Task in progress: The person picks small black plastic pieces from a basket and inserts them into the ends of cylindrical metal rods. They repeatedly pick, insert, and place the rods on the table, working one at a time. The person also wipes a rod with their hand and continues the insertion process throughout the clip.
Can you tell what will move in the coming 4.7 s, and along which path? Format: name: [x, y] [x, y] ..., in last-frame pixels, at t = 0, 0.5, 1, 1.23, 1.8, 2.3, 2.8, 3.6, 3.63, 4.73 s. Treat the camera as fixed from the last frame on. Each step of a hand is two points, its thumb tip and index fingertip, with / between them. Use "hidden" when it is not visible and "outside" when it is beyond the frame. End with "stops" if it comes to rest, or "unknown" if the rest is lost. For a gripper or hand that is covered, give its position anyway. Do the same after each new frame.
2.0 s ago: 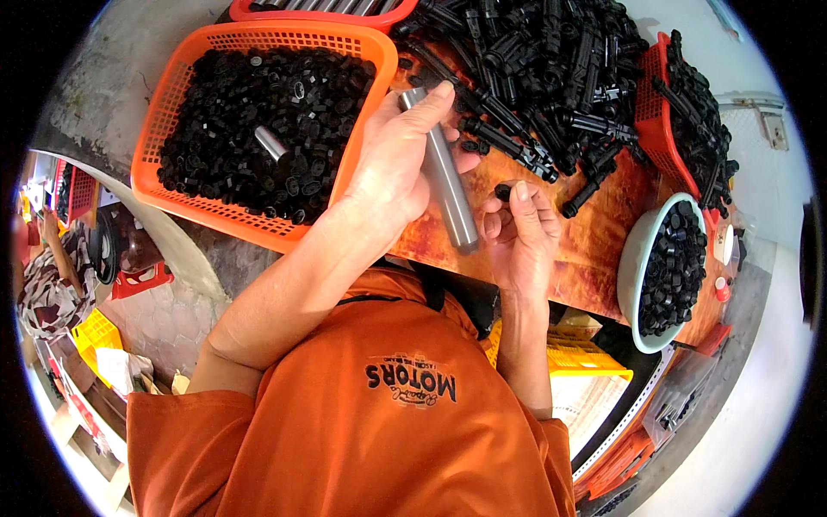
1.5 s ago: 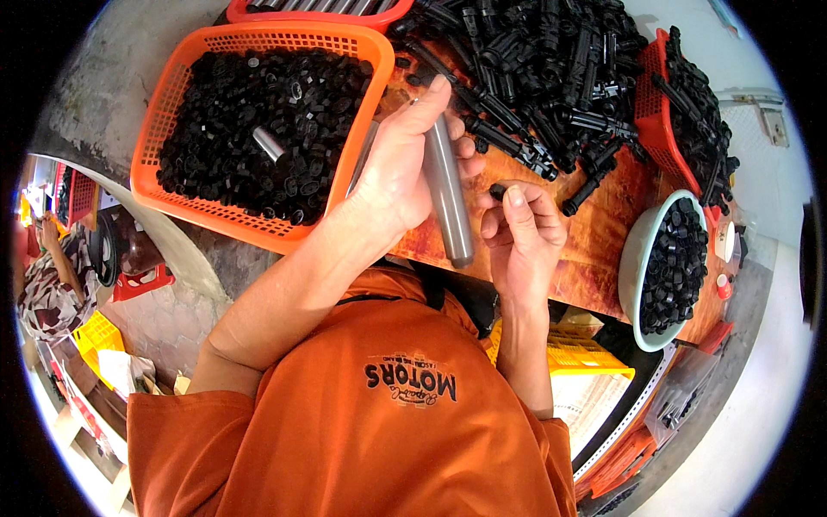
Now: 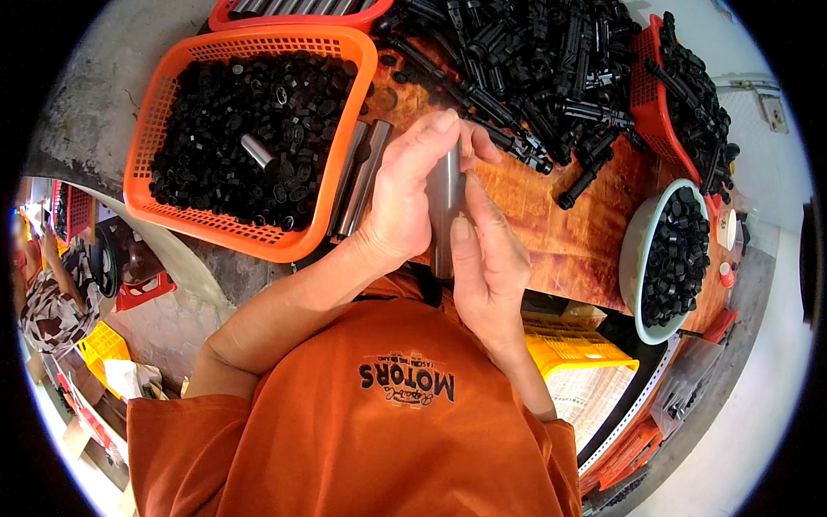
long silver metal tube: [445, 200] [441, 211] [442, 223] [444, 227] [438, 220] [497, 289] [503, 288] [499, 275] [498, 275] [506, 288]
left hand: [441, 118]/[458, 159] [445, 117]/[456, 149] [448, 121]/[462, 152] [446, 121]/[462, 150] [439, 134]/[451, 168] [526, 231]/[505, 245] [532, 246]/[514, 240] [524, 243]/[502, 228] [524, 243]/[502, 227] [547, 216]/[547, 209]
right hand: [457, 223]/[468, 180] [458, 227]/[459, 183] [456, 230]/[457, 187] [454, 236]/[462, 188] [415, 276]/[460, 197] [487, 303]/[505, 262] [506, 295]/[502, 267] [495, 293]/[481, 299] [492, 293]/[477, 300] [488, 302]/[467, 305]

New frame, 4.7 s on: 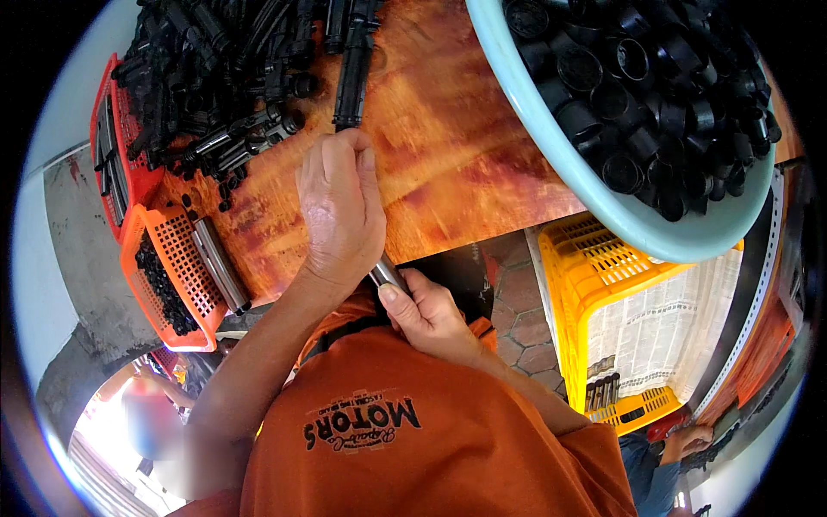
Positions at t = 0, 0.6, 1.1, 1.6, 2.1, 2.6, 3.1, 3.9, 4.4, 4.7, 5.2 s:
long silver metal tube: [384, 270] [385, 271] [384, 282] [382, 276] [381, 270] [371, 264] [367, 272] [373, 283] [368, 276] [360, 273] [359, 278]
left hand: [365, 153]/[365, 141] [377, 157]/[376, 140] [373, 177]/[372, 157] [374, 168]/[374, 148] [381, 158]/[381, 136] [373, 151]/[371, 130] [367, 164]/[366, 147] [377, 171]/[379, 154] [377, 165]/[376, 148] [356, 166]/[357, 149] [350, 170]/[355, 151]
right hand: [383, 292]/[387, 294] [389, 285]/[387, 286] [385, 294]/[393, 295] [383, 289]/[394, 294] [382, 280]/[390, 289] [373, 275]/[389, 286] [365, 287]/[383, 299] [370, 298]/[384, 310] [364, 291]/[383, 294] [351, 295]/[384, 294] [354, 298]/[384, 296]

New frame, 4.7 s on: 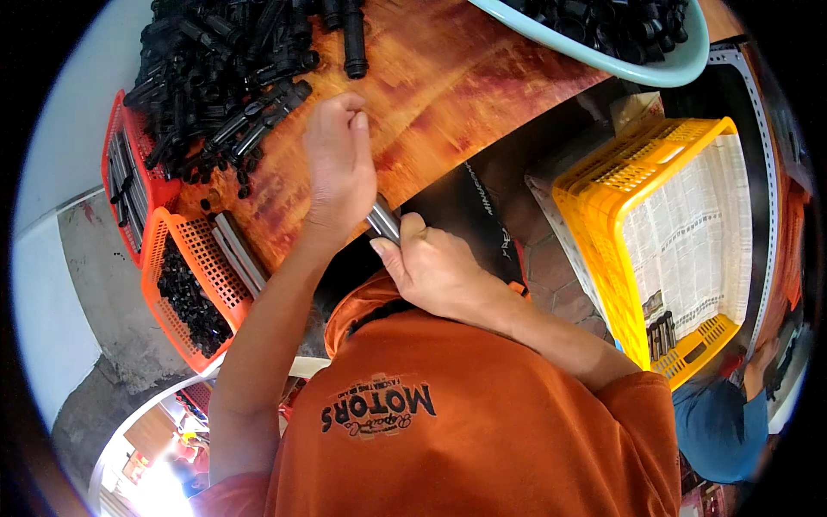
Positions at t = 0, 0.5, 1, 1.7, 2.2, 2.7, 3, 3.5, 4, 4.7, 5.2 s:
long silver metal tube: [382, 218] [383, 222] [388, 225] [383, 213] [360, 180] [323, 204] [296, 233] [310, 234] [324, 238] [312, 239] [325, 238]
small black oval plastic piece: hidden hidden hidden hidden [346, 163] [305, 184] [279, 201] [300, 205] [327, 224] [330, 234] [343, 236]
round black plastic end cap: hidden hidden hidden hidden hidden hidden hidden hidden [304, 153] [301, 188] [321, 191]
left hand: [362, 117]/[360, 103] [358, 119]/[359, 104] [374, 118]/[372, 98] [368, 110]/[355, 96] [342, 163]/[353, 167] [309, 184]/[330, 183] [276, 208]/[302, 216] [295, 213]/[322, 215] [320, 236]/[342, 215] [325, 250]/[343, 226] [342, 252]/[350, 228]
right hand: [378, 246]/[411, 246] [382, 246]/[411, 247] [387, 243]/[400, 256] [381, 231]/[398, 249] [391, 214]/[377, 161] [347, 259]/[332, 181] outside outside [297, 138]/[297, 143] [304, 200]/[294, 182] [322, 208]/[324, 186]

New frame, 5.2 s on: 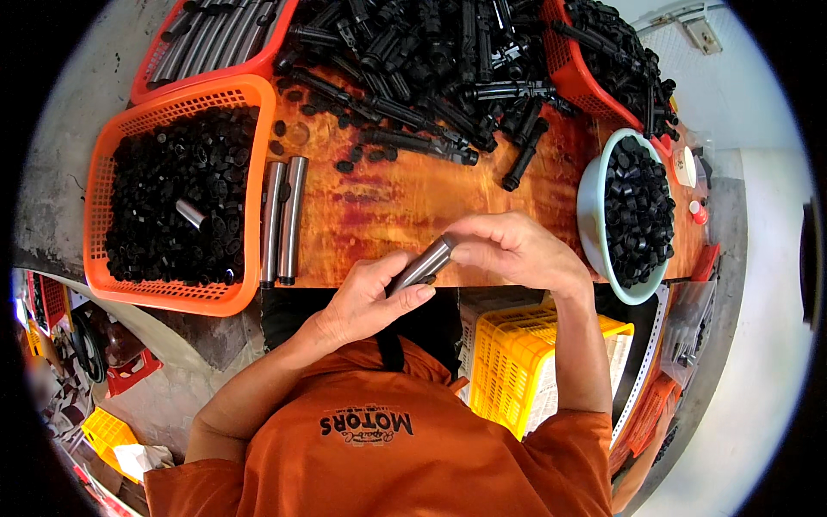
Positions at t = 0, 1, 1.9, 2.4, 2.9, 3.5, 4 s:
long silver metal tube: [413, 271] [420, 258] [433, 295] [422, 300] [411, 289] [428, 294] [441, 308]
small black oval plastic piece: [428, 279] [452, 261] [454, 299] [440, 286] [447, 294] [449, 307] [460, 304]
round black plastic end cap: [451, 240] [493, 242] [499, 275] [486, 263] hidden hidden [512, 299]
left hand: [432, 293]/[426, 276] [389, 229]/[405, 221] [414, 314]/[427, 283] [403, 302]/[426, 297] [305, 210]/[376, 219] [394, 247]/[414, 228] [415, 311]/[433, 293]
right hand: [455, 256]/[445, 235] [472, 261]/[466, 227] [578, 293]/[443, 176] [567, 234]/[459, 164] [446, 312]/[453, 268] [443, 322]/[462, 284] [632, 364]/[561, 211]

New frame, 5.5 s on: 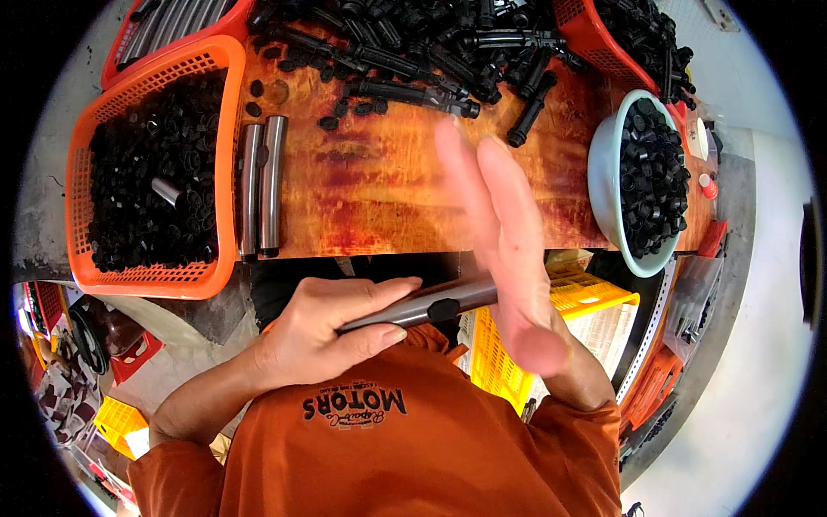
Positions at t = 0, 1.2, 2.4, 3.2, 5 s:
long silver metal tube: [420, 306] [397, 276] [393, 311] [385, 260] [290, 332]
small black oval plastic piece: [443, 310] [405, 286] [418, 311] [388, 265] [302, 360]
round black plastic end cap: hidden [456, 252] hidden [441, 228] [348, 347]
left hand: [404, 336]/[421, 279] [396, 297]/[383, 292] [399, 331]/[394, 315] [383, 277]/[384, 286] [320, 325]/[284, 317]
right hand: [577, 398]/[485, 132] [576, 145]/[396, 92] [447, 445]/[319, 251] [499, 182]/[430, 155] [166, 176]/[163, 148]

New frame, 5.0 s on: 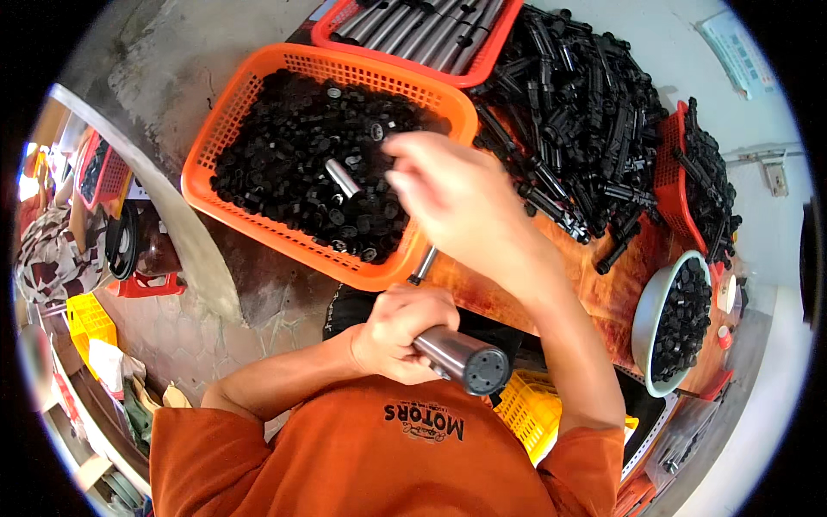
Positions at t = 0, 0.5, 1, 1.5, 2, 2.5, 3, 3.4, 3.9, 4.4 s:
long silver metal tube: [439, 346] [367, 295] [376, 298] [402, 284] [428, 282] [433, 282] [441, 283] [442, 284] [443, 279] [444, 287]
small black oval plastic piece: [439, 371] [363, 320] [374, 322] [406, 306] [436, 302] [442, 302] [448, 304] stops
round black plastic end cap: [486, 371] [401, 305] [418, 307] [459, 278] [494, 275] [503, 277] [512, 278] [515, 278] [518, 270] [516, 283]
short steel cylinder tool: [342, 178] [361, 170] [387, 158] [426, 142] [548, 223] [543, 250] [553, 253] [550, 245] [558, 236] [560, 263]
left hand: [466, 349]/[444, 333] [404, 295]/[375, 283] [408, 295]/[380, 278] [413, 292]/[396, 265] [419, 291]/[412, 267] [420, 291]/[415, 270] [421, 287]/[413, 272] [421, 287]/[414, 275] [422, 287]/[417, 273] [428, 289]/[421, 276]
right hand: [401, 176]/[399, 150] [351, 193]/[352, 166] [347, 195]/[351, 172] [403, 151]/[420, 141] [540, 205]/[544, 219] [536, 240]/[544, 236] [561, 272]/[553, 236] [559, 257]/[553, 229] [558, 229]/[554, 218] [530, 313]/[529, 260]

